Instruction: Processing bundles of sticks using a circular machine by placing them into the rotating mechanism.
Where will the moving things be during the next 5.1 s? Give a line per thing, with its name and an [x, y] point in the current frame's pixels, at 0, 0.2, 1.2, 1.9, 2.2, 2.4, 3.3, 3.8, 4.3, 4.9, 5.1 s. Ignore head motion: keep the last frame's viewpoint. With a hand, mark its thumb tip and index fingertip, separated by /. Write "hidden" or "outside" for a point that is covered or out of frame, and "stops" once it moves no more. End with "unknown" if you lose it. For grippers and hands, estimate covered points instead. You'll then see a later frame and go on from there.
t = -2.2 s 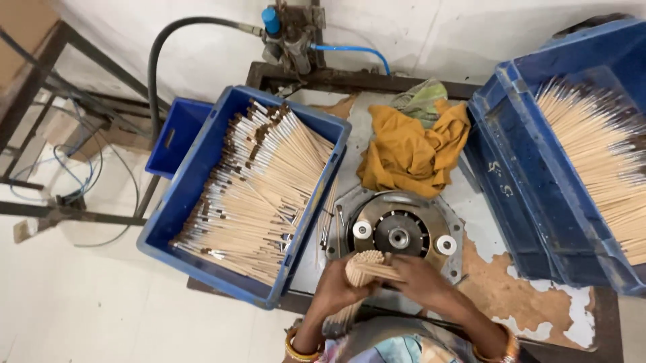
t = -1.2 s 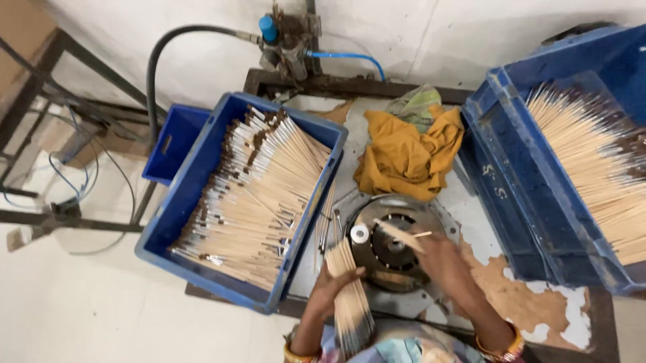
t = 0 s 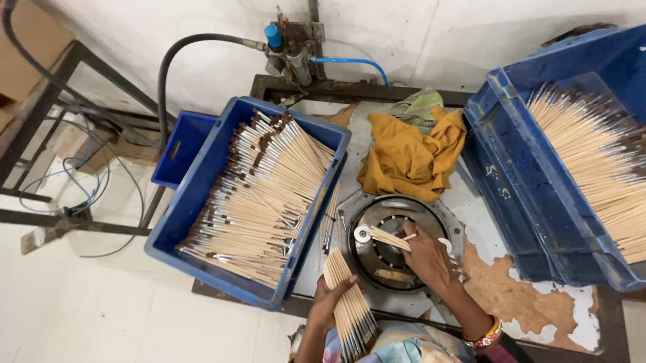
large bundle of wooden paintbrushes: [348, 302] [349, 300] [360, 293] [351, 297] [352, 292] [343, 292] [345, 289] [350, 276] [347, 280] [344, 274] [351, 268]
small bunch of wooden paintbrushes: [407, 246] [412, 245] [396, 281] [395, 262] [429, 244] [402, 242] [406, 242] [420, 234] [396, 254] [407, 241] [403, 243]
left hand: [354, 279]/[347, 272] [360, 288]/[352, 271] [379, 292]/[370, 266] [365, 286]/[356, 265] [365, 280]/[352, 261] [348, 280]/[345, 271] [353, 280]/[341, 266] [367, 271]/[352, 251] [364, 285]/[362, 262] [356, 276]/[355, 262] [365, 277]/[361, 253]
right hand: [404, 247]/[405, 236] [397, 257]/[390, 243] [390, 277]/[385, 260] [389, 266]/[390, 246] [414, 255]/[409, 240] [407, 248]/[402, 232] [409, 247]/[404, 230] [416, 248]/[406, 233] [395, 263]/[392, 242] [407, 241]/[401, 227] [401, 252]/[397, 231]

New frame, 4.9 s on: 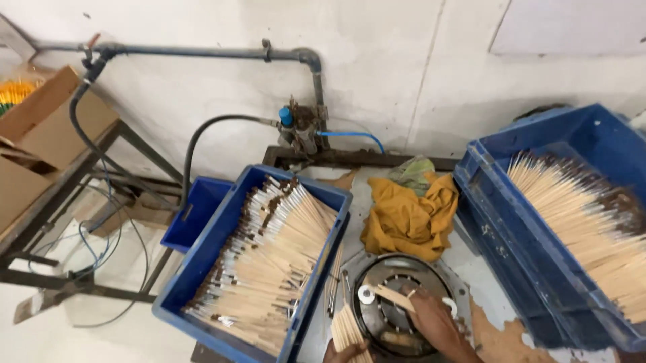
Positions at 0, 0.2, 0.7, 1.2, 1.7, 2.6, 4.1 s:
large bundle of wooden paintbrushes: [349, 341] [356, 333] [349, 334] [375, 333] [344, 340] [359, 357] [357, 362]
small bunch of wooden paintbrushes: [412, 306] [407, 306] [415, 307] [412, 329] [413, 310] [413, 303] [416, 310]
left hand: [361, 342]/[361, 328] [371, 343]/[367, 318] [363, 335]/[360, 324] [380, 340]/[377, 317] [367, 350]/[362, 331] [367, 352]/[362, 336] [359, 337]/[356, 333]
right hand: [411, 306]/[405, 291] [406, 316]/[401, 294] [415, 307]/[406, 286] [406, 329]/[406, 319] [414, 311]/[407, 294] [409, 315]/[407, 302] [416, 311]/[411, 293]

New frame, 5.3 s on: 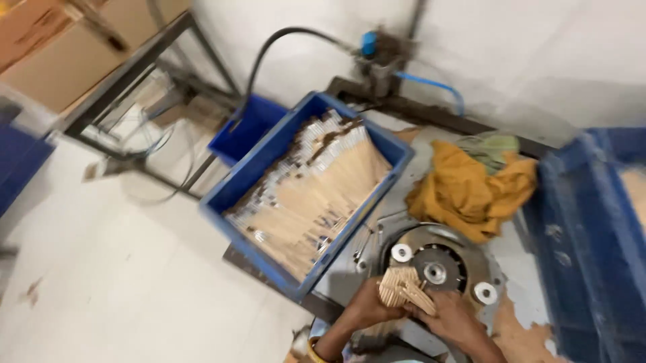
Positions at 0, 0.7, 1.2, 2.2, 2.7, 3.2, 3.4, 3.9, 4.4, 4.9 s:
large bundle of wooden paintbrushes: [392, 297] [382, 302] [380, 302] hidden hidden [391, 297] [395, 310] [374, 308] stops
small bunch of wooden paintbrushes: [422, 300] [456, 280] [456, 286] [465, 284] outside hidden hidden hidden hidden hidden
small bunch of wooden paintbrushes: hidden hidden hidden hidden hidden hidden hidden [488, 290] [462, 266] [447, 273]
left hand: [407, 310]/[407, 289] [397, 302]/[390, 290] [394, 300]/[386, 286] unknown
right hand: [423, 302]/[427, 289] [452, 281]/[457, 262] [452, 287]/[450, 271] [466, 286]/[461, 267] outside outside [450, 302]/[445, 287] [491, 302]/[484, 293] [444, 271]/[441, 274] [449, 278]/[447, 271]

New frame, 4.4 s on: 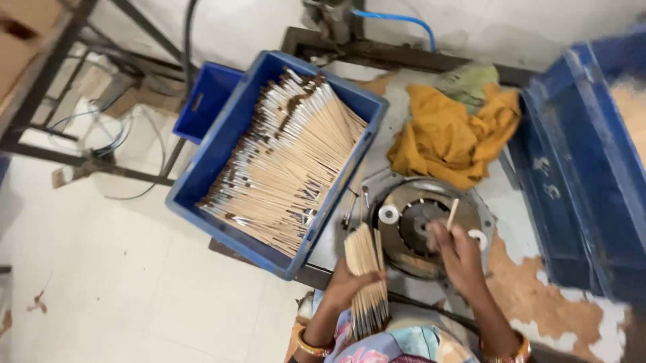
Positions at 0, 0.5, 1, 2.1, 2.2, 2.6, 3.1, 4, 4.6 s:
large bundle of wooden paintbrushes: [366, 282] [366, 281] [372, 276] [366, 271] [360, 276] [373, 276] [361, 278] [364, 269] [361, 274]
small bunch of wooden paintbrushes: [449, 222] [436, 229] [415, 259] [437, 230] [435, 229] [414, 259] [433, 235] [434, 224] [432, 228]
left hand: [379, 274]/[376, 258] [365, 252]/[369, 249] [393, 280]/[394, 256] [379, 259]/[373, 250] [372, 261]/[370, 255] [397, 280]/[396, 262] [369, 268]/[367, 258] [372, 263]/[374, 253] [363, 263]/[367, 258]
right hand: [431, 231]/[428, 233] [438, 234]/[435, 227] [429, 260]/[424, 249] [439, 235]/[439, 222] [438, 235]/[436, 220] [418, 266]/[408, 246] [436, 234]/[431, 226] [432, 236]/[431, 218] [435, 237]/[435, 218]

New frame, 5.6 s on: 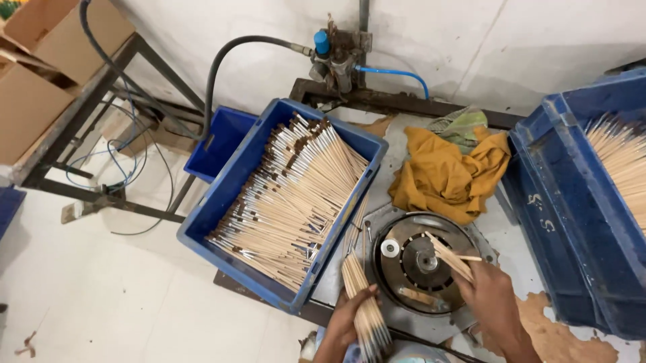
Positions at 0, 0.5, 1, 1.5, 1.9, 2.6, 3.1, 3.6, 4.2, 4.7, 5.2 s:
large bundle of wooden paintbrushes: [364, 307] [366, 307] [369, 303] [372, 303] [375, 300] [373, 292] [372, 302] [367, 301] [375, 298] [371, 297] [368, 300]
small bunch of wooden paintbrushes: [460, 267] [438, 263] [443, 262] [430, 271] [442, 263] [474, 268] [430, 266] [439, 267] [474, 266] [433, 261] [437, 269]
left hand: [371, 289]/[370, 285] [374, 298]/[369, 289] [378, 288]/[378, 288] [392, 306]/[386, 289] [380, 285]/[381, 281] [387, 284]/[376, 272] [388, 302]/[377, 281] [378, 299]/[370, 282] [391, 292]/[384, 280] [386, 306]/[380, 287] [374, 288]/[374, 281]
right hand: [451, 274]/[458, 257] [438, 269]/[437, 253] [450, 270]/[443, 256] [422, 279]/[424, 259] [448, 267]/[443, 250] [456, 272]/[448, 262] [428, 275]/[427, 258] [441, 272]/[440, 253] [450, 273]/[440, 262] [431, 274]/[433, 255] [440, 272]/[434, 251]

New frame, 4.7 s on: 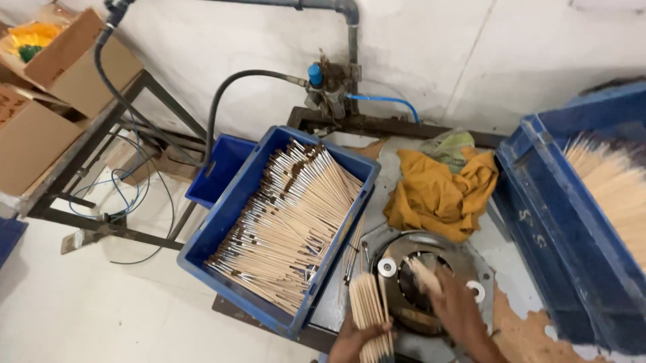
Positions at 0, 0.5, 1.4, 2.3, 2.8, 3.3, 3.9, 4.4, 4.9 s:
small bunch of wooden paintbrushes: [430, 280] [435, 289] [432, 291] [433, 291] [445, 282] [427, 304] [434, 292] [453, 286] [427, 297]
left hand: [386, 328]/[380, 309] [373, 309]/[373, 303] [376, 325]/[373, 314] [380, 326]/[377, 313] [387, 313]/[380, 301] [398, 334]/[392, 313] [384, 328]/[373, 314] [385, 310]/[377, 302] [392, 331]/[385, 315]
right hand: [429, 294]/[430, 274] [438, 292]/[431, 270] [436, 299]/[430, 278] [434, 292]/[432, 277] [446, 288]/[447, 275] [423, 309]/[425, 283] [434, 293]/[432, 272] [449, 297]/[445, 290] [421, 308]/[421, 281]

